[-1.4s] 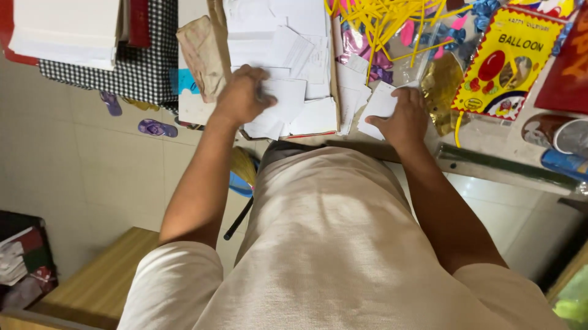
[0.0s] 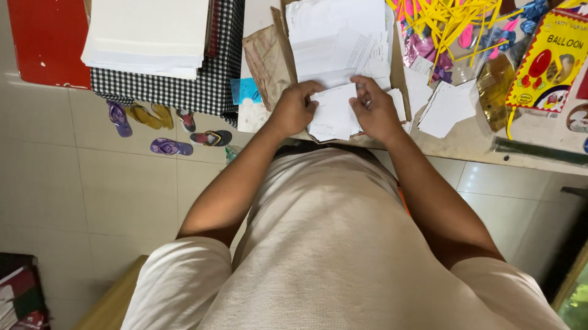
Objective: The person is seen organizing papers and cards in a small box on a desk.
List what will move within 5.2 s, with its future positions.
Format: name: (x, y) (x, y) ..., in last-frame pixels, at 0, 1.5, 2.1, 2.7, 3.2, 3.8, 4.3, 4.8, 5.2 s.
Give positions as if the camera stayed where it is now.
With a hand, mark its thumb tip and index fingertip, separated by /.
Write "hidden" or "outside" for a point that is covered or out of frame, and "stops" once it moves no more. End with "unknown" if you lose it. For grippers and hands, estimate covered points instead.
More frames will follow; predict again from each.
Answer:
small stack of white paper slips: (333, 112) (342, 124) (340, 124) (361, 118) (361, 118) (361, 118) hidden hidden hidden
stack of printed white paper slips: (447, 108) (447, 108) (447, 108) (447, 108) (441, 107) (461, 107) (369, 117) (324, 110) (345, 107)
left hand: (315, 105)/(322, 92) (317, 111)/(328, 106) (322, 123)/(331, 107) (336, 124)/(331, 111) (410, 99)/(399, 96) (454, 104)/(444, 104) (361, 92)/(382, 100) (300, 89)/(336, 97) (323, 85)/(362, 98)
right hand: (352, 101)/(354, 81) (356, 133)/(345, 97) (348, 127)/(342, 101) (436, 100)/(440, 92) (432, 124)/(449, 95) (457, 116)/(450, 95) (372, 122)/(387, 91) (316, 138)/(339, 108) (334, 126)/(356, 99)

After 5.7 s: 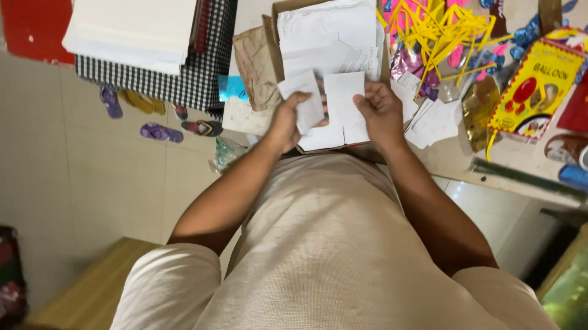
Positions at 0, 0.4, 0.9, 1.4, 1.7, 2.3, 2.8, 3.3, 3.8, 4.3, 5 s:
stack of printed white paper slips: (303, 101) (266, 109) (294, 118) (299, 118) (301, 118) (276, 119) (301, 122) (335, 123) (310, 125) (265, 121) (274, 119)
left hand: (306, 94)/(321, 84) (257, 100)/(271, 87) (253, 105)/(303, 97) (265, 94)/(309, 99) (272, 90)/(308, 96) (236, 96)/(287, 99) (270, 98)/(311, 104) (313, 106)/(341, 105) (303, 120)/(323, 108) (252, 111)/(275, 104) (254, 98)/(286, 103)
right hand: (357, 96)/(361, 89) (326, 118)/(320, 111) (320, 111)/(319, 98) (302, 120)/(313, 97) (312, 115)/(319, 109) (310, 122)/(307, 111) (303, 124)/(306, 97) (344, 142)/(342, 118) (383, 78)/(385, 59) (329, 112)/(316, 97) (325, 109)/(309, 103)

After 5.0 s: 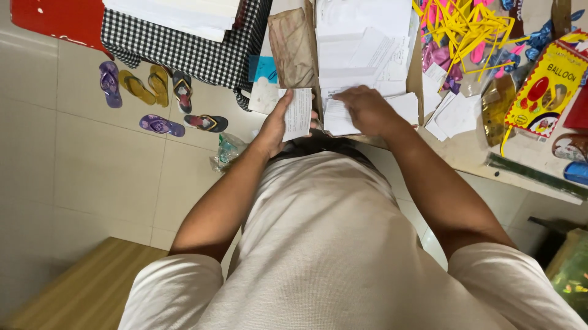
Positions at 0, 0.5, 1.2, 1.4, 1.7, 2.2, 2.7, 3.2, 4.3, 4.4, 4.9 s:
stack of printed white paper slips: (297, 114) (306, 114) (318, 123) (329, 124) (338, 126) (317, 115) (289, 106) (317, 116) (363, 127) (364, 129) hidden
left hand: (287, 90)/(314, 98) (289, 92)/(318, 97) (288, 108)/(328, 102) (299, 105)/(339, 102) (320, 103)/(347, 109) (327, 126)/(336, 107) (299, 110)/(306, 93) (292, 89)/(333, 97) (363, 127)/(366, 105) (364, 136)/(367, 110) (425, 127)/(431, 104)
right hand: (350, 107)/(335, 99) (340, 104)/(339, 100) (351, 114)/(343, 105) (352, 113)/(343, 92) (345, 140)/(347, 104) (373, 133)/(364, 133) (377, 119)/(364, 111) (362, 124)/(365, 114) (371, 135)/(372, 127) (371, 137)/(372, 127) (460, 132)/(470, 136)

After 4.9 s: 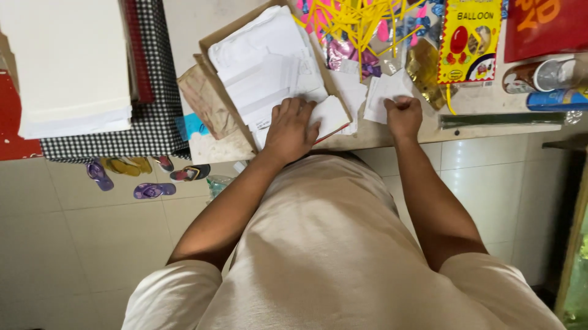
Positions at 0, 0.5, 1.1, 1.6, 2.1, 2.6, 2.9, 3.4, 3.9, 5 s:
white paper slip: (393, 92) (398, 82) (317, 120) (262, 128) (271, 152) (277, 146) (277, 146) (277, 146) (277, 146) hidden
few white paper slips: hidden hidden hidden (355, 115) (355, 115) (375, 99) (396, 94) (422, 74) (353, 104) (213, 161)
left hand: (317, 126)/(313, 103) (362, 108)/(364, 96) (284, 103)/(302, 104) (233, 136)/(252, 145) (258, 147)/(261, 146) (275, 150)/(251, 134) (325, 128)/(307, 105) (365, 116)/(367, 118) (324, 111)/(334, 112) (232, 149)/(242, 155)
right hand: (385, 101)/(397, 100) (387, 98)/(395, 95) (329, 111)/(329, 106) (276, 127)/(276, 129) (276, 147)/(266, 134) (362, 107)/(363, 102) (373, 113)/(389, 81) (398, 99)/(400, 93) (360, 114)/(355, 98) (289, 155)/(282, 153)

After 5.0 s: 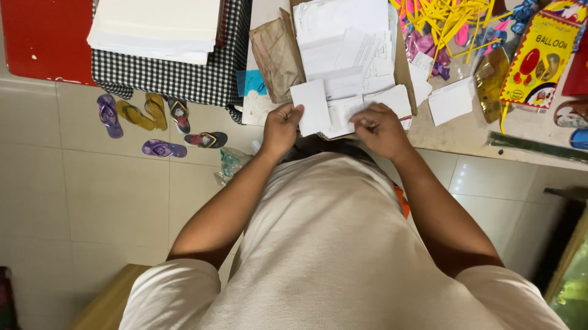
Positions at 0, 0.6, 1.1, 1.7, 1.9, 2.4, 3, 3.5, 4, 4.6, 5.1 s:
few white paper slips: (311, 106) (364, 108) (378, 106) (324, 115) (310, 111) (358, 122) (369, 120) (372, 122) (365, 117) stops
left hand: (302, 106)/(308, 115) (348, 107)/(353, 117) (366, 104)/(372, 103) (308, 112)/(315, 107) (298, 113)/(305, 112) (346, 119)/(339, 116) (362, 129)/(360, 100) (356, 128)/(356, 104) (335, 137)/(343, 119) (382, 111)/(377, 94) (443, 101)/(443, 87)
right hand: (359, 128)/(353, 124) (372, 106)/(374, 100) (403, 130)/(407, 123) (378, 130)/(378, 128) (364, 138)/(360, 135) (388, 118)/(385, 105) (382, 125)/(381, 117) (383, 123)/(385, 117) (372, 122)/(376, 105) (442, 112)/(445, 101) (464, 112)/(464, 86)

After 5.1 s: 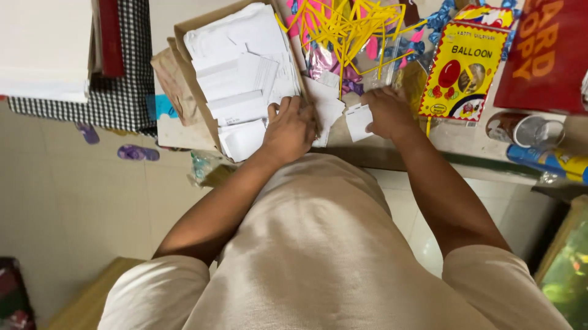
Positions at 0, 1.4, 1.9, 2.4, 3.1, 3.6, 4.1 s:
bunch of white paper cards: (362, 121) (360, 109) (234, 139) (216, 138) (251, 120) (206, 132) (209, 136)
left hand: (310, 130)/(311, 115) (295, 133)/(300, 129) (225, 131)/(239, 123) (205, 128)/(223, 120) (237, 122)/(251, 116) (190, 138)/(200, 127) (190, 136)/(204, 127)
right hand: (368, 130)/(365, 103) (367, 100)/(370, 89) (248, 124)/(247, 113) (222, 149)/(224, 120) (266, 136)/(266, 124) (266, 138)/(268, 126) (233, 142)/(232, 126)

